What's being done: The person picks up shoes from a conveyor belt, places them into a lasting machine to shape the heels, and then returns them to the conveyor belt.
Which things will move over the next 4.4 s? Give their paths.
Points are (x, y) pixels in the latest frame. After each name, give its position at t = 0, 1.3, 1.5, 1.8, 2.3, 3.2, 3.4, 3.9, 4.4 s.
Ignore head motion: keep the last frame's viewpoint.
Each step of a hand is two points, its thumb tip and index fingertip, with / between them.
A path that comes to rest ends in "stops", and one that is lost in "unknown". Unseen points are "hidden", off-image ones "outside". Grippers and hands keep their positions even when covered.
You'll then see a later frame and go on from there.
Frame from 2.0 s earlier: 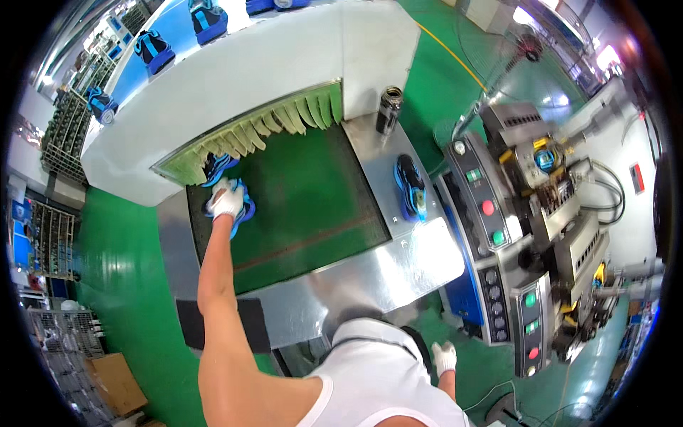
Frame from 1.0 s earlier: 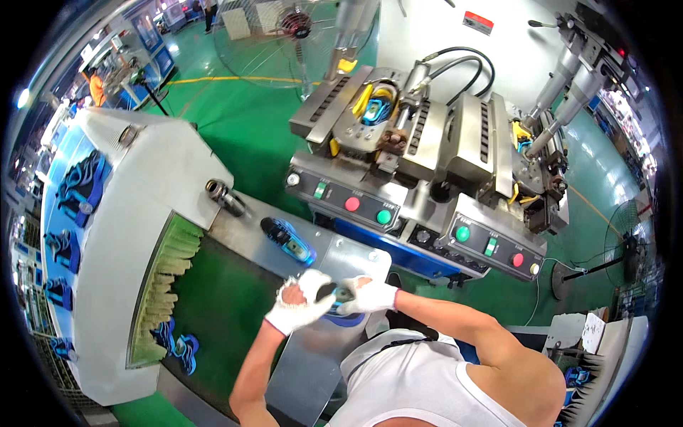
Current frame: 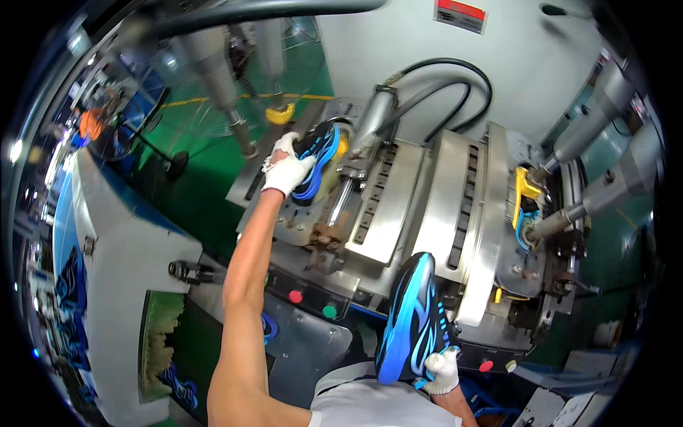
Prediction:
black and blue sneaker: (414, 320) (317, 165) (324, 144) stops
black and blue sneaker: (315, 160) (284, 386) (286, 381) (283, 390) stops
black and blue sneaker: (186, 393) (186, 393) (186, 393) (186, 393) (191, 389) (288, 371) (380, 412) (524, 383) (517, 384)
black and blue sneaker: (526, 227) (526, 227) (526, 227) (526, 227) (526, 227) (526, 227) (526, 227) (526, 227) (503, 228)
black and blue sneaker: (268, 328) (268, 328) (268, 328) (268, 328) (253, 307) stops
left hand: (312, 159)/(294, 136) (303, 391)/(284, 401) (304, 389)/(286, 396) (281, 400)/(264, 391) (193, 389)/(184, 392) (318, 395)/(320, 386) (385, 412)/(398, 404) (508, 262)/(498, 235) (493, 217)/(480, 216)
right hand: (421, 360)/(421, 334) (294, 198)/(304, 164) (350, 308)/(327, 280) (304, 328)/(295, 297) (263, 315)/(267, 289) (312, 383)/(312, 369) (389, 396)/(399, 382) (501, 401)/(502, 390) (491, 405)/(496, 394)

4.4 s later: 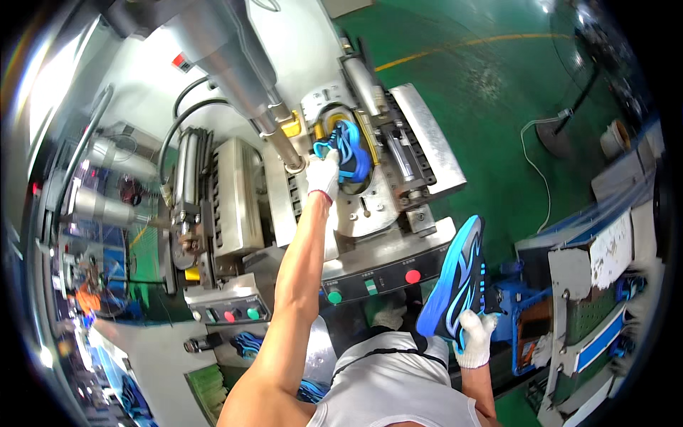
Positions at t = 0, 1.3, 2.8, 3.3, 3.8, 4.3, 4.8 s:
black and blue sneaker: (457, 284) (371, 119) (325, 136) stops
black and blue sneaker: (345, 152) (314, 372) (313, 385) stops
black and blue sneaker: (248, 344) (248, 344) (279, 350) (319, 353) (338, 353) (321, 396) (292, 418)
left hand: (333, 150)/(327, 158) (330, 374)/(322, 382) (248, 348)/(256, 345) (293, 372)/(292, 368) (341, 395)/(337, 388) outside/(329, 424) outside
right hand: (462, 317)/(468, 300) (364, 118)/(371, 112) (374, 353)/(374, 331) (328, 330)/(323, 341) (348, 367)/(336, 351) (327, 425)/(307, 397) (304, 422)/(296, 404)

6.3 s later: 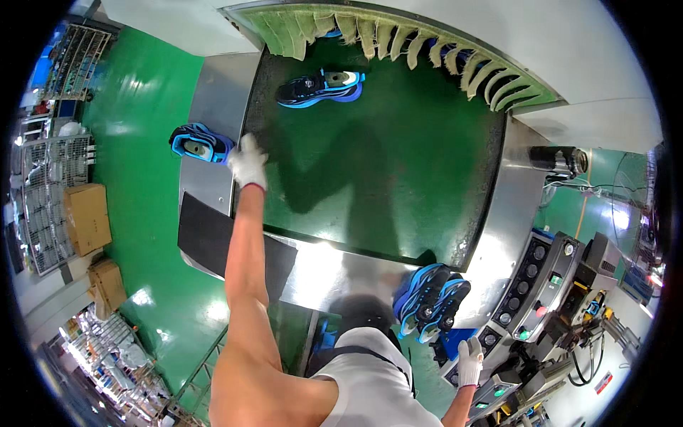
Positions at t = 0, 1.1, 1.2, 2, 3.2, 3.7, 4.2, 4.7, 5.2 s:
black and blue sneaker: (593, 309) (593, 309) (593, 309) (593, 309) (567, 291) (588, 320) stops
black and blue sneaker: (444, 307) (444, 307) (444, 307) (444, 307) (444, 307) (444, 307) (444, 307) (441, 280) (474, 316)
black and blue sneaker: (319, 89) (496, 346) (496, 359) (450, 404) hidden hidden hidden hidden hidden
black and blue sneaker: hidden hidden hidden hidden (502, 280) (486, 307) (464, 305) (464, 292) (460, 363)
left hand: (250, 133)/(246, 146) (476, 399)/(488, 401) (475, 408)/(487, 410) (567, 348)/(578, 344) (495, 288)/(502, 268) (479, 315)/(476, 293) (434, 324)/(438, 311) (429, 297)/(429, 272) (452, 331)/(454, 298)
right hand: (461, 344)/(473, 338) (477, 374)/(490, 372) (477, 385)/(487, 383) (444, 425)/(448, 418) (572, 288)/(572, 289) (569, 321)/(580, 322) (494, 328)/(516, 322) (446, 292)/(467, 287) (455, 366)/(461, 361)

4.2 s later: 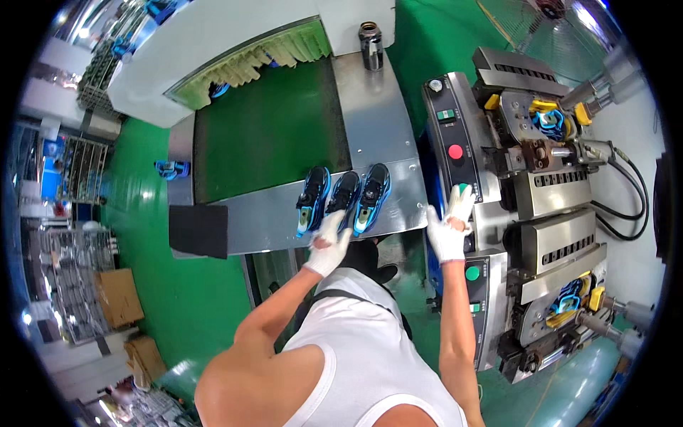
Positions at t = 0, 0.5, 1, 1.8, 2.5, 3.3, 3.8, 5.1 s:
black and blue sneaker: (341, 201) (355, 197) (385, 200) outside outside stops
black and blue sneaker: (371, 197) (382, 196) (401, 262) outside hidden hidden hidden outside
black and blue sneaker: hidden (282, 64) (282, 64) (282, 64) (282, 64) (268, 61) (290, 97) (461, 392)
left hand: (350, 230)/(342, 211) (356, 221)/(344, 198) (371, 228)/(363, 199) outside (390, 219)/(392, 211) (284, 69)/(284, 60) (290, 103)/(285, 88) (552, 304)/(564, 280)
right hand: (431, 208)/(460, 188) (369, 207)/(396, 197) (408, 275)/(425, 274) outside (386, 353)/(406, 353) (384, 287)/(404, 285) (358, 280)/(376, 283) (430, 406)/(446, 393)

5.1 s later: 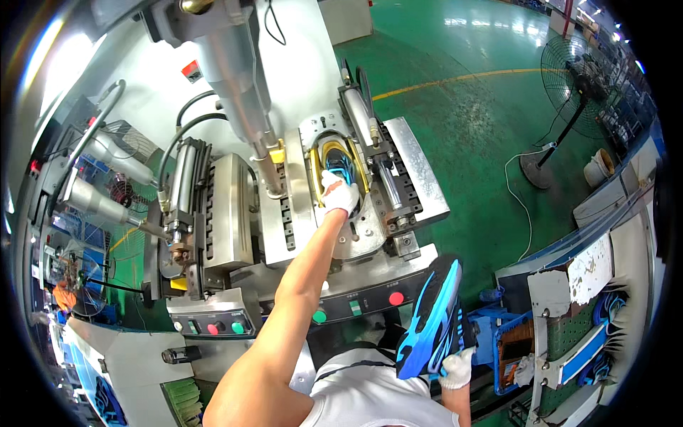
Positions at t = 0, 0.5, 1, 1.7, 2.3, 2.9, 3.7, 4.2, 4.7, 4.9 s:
black and blue sneaker: (292, 416) (292, 416) (292, 416) (292, 416) (266, 394) (466, 396) (584, 367) hidden hidden hidden
black and blue sneaker: (339, 168) (305, 237) (283, 405) (280, 420) (271, 407) (422, 380) (586, 318) hidden hidden hidden
black and blue sneaker: (432, 318) (368, 211) (340, 169) (324, 178) stops
left hand: (356, 182)/(330, 174) (300, 262)/(285, 241) (290, 410)/(270, 415) (298, 416)/(294, 416) (277, 409)/(272, 412) (405, 402)/(405, 376) (555, 347)/(562, 321) (235, 404)/(237, 403) outside outside
right hand: (444, 357)/(450, 316) (386, 238)/(390, 233) (337, 174)/(350, 165) (330, 309)/(314, 285) (279, 388)/(281, 376) (463, 405)/(484, 388) (594, 359)/(602, 365) (345, 377)/(338, 355) (355, 374)/(354, 354) (333, 371)/(334, 351)

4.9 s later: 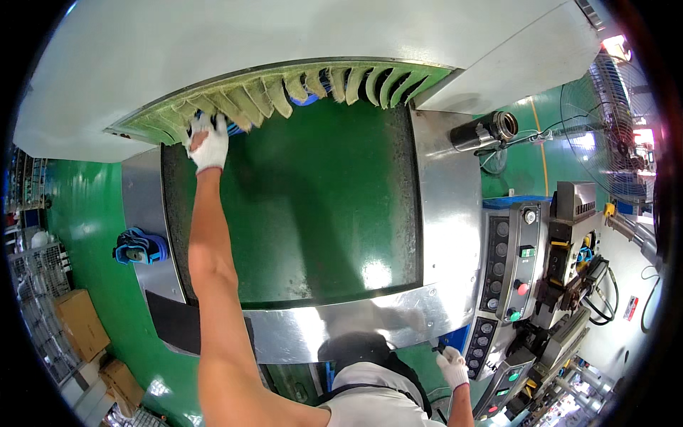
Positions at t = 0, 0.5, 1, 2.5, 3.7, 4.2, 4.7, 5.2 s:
black and blue sneaker: hidden hidden (604, 320) (448, 296) (428, 296) (422, 299) (422, 299) hidden
black and blue sneaker: (222, 126) (380, 338) (523, 386) (573, 257) (594, 260) stops
black and blue sneaker: hidden (212, 118) (212, 118) (212, 118) (212, 118) (216, 109) (268, 179) (528, 380)
left hand: (227, 118)/(218, 114) (371, 317)/(369, 308) (576, 319)/(592, 310) (422, 304)/(422, 289) (418, 296)/(411, 274) (216, 93)/(204, 94) (261, 186)/(256, 179) (484, 378)/(497, 376)
right hand: (435, 361)/(446, 352) (385, 343)/(395, 321) (505, 394)/(513, 370) (578, 238)/(577, 235) (498, 307)/(527, 293) (462, 353)/(482, 344) (434, 349)/(450, 338) (466, 367)/(490, 354)

